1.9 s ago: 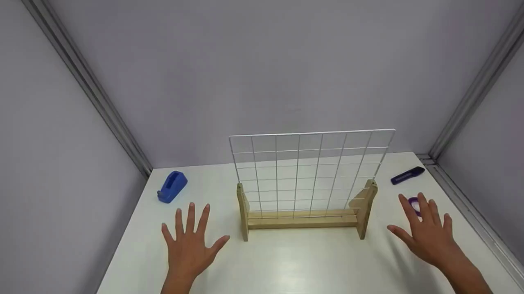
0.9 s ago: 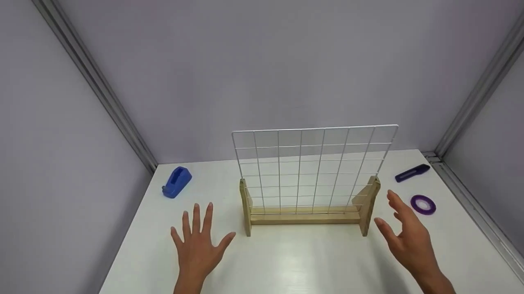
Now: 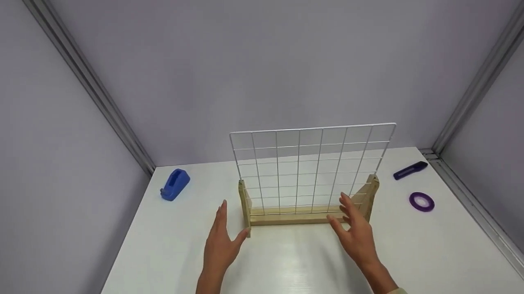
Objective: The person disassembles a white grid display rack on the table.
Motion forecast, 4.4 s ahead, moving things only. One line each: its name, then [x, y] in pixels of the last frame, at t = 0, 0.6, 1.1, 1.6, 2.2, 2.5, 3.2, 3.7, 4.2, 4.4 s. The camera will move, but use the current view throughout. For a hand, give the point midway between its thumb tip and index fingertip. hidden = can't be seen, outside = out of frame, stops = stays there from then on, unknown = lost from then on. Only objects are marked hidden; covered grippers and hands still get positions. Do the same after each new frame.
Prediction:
left hand: [238, 213] [241, 208] [243, 204] [247, 202] stops
right hand: [334, 202] [325, 202] [319, 199] [311, 197] [304, 192] [302, 190] [301, 189] [302, 188] stops

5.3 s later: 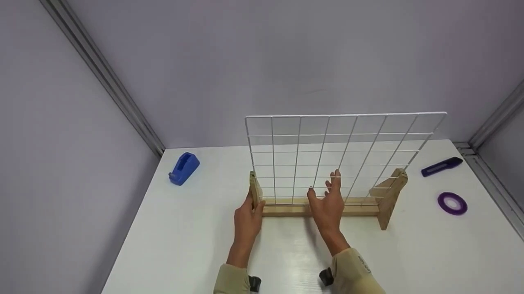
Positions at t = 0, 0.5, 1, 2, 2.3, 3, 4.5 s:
white wire grid panel: [329, 170] [328, 162] [330, 157] [330, 146] [329, 142] [330, 135] [340, 110]
right hand: [323, 177] [323, 172] [325, 168] [324, 158] [324, 154] [324, 149] [331, 130]

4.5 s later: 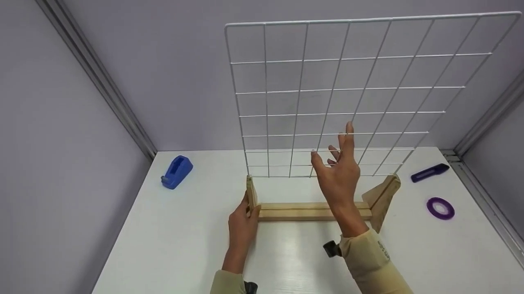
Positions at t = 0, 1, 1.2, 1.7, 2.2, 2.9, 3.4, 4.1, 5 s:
white wire grid panel: [340, 118] [346, 114] [346, 115] [344, 120] [345, 125] [346, 127] [342, 130] [336, 133] [335, 139]
left hand: [254, 196] [253, 194] [253, 191] [256, 186] [258, 181] [262, 185] [261, 187] [260, 192] [257, 196]
right hand: [330, 137] [334, 135] [337, 136] [338, 142] [339, 147] [339, 149] [340, 152] [339, 153] [339, 160]

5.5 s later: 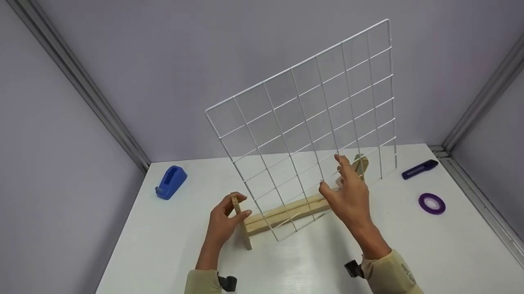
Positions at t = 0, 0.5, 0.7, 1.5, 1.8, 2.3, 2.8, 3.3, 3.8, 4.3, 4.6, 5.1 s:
white wire grid panel: [323, 145] [319, 152] [315, 155] [315, 168] [316, 173] [319, 182] [324, 187] [329, 194] [332, 200] [336, 204] [336, 208] [336, 215]
wooden rack stand: [300, 210] [297, 207] [296, 206] [293, 204] [289, 202] [288, 203] [285, 201] [281, 198] [280, 197] [276, 196] [274, 196] [272, 196]
left hand: [249, 202] [247, 202] [246, 202] [243, 204] [242, 204] [240, 206] [239, 207] [237, 209] [235, 211] [234, 211] stops
right hand: [329, 168] [331, 178] [331, 180] [341, 191] [342, 194] [344, 201] [348, 207] [352, 211] [355, 216] [358, 219] [358, 222] [358, 227]

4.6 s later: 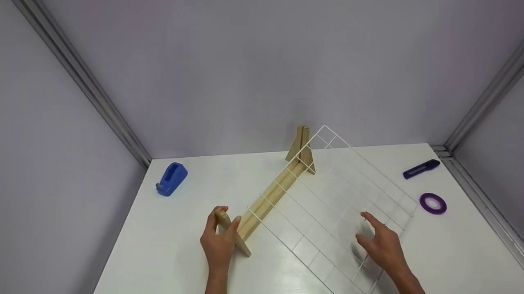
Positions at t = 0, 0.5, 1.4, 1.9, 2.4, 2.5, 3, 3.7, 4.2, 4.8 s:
white wire grid panel: [337, 207] [337, 214] [337, 222] [340, 222] [339, 224] stops
left hand: [233, 210] [232, 210] [232, 216] [229, 219] [229, 221] [229, 221] [230, 221] [231, 223] [231, 223] [236, 222]
right hand: [359, 221] [359, 226] [359, 232] [361, 233] [361, 235] [361, 236] [362, 238] [361, 239] [362, 239] [357, 238]

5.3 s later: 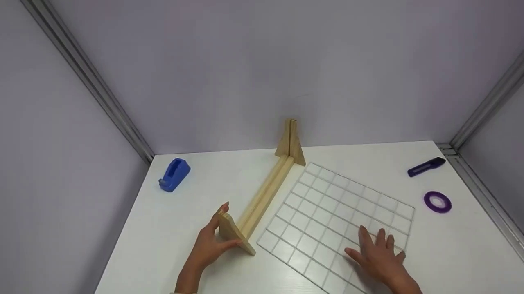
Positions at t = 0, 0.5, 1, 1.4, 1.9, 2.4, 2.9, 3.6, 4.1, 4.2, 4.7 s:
wooden rack stand: [270, 190] [269, 190] [270, 190] [268, 191] [265, 192] [262, 193] stops
left hand: [237, 218] [238, 220] [239, 222] [240, 225] [239, 228] [238, 230] [237, 231] [237, 228] [242, 232] stops
right hand: [352, 235] [348, 243] [351, 244] [352, 243] [352, 243] [354, 239] [355, 236] [351, 227] [336, 231] [335, 233] [334, 238]

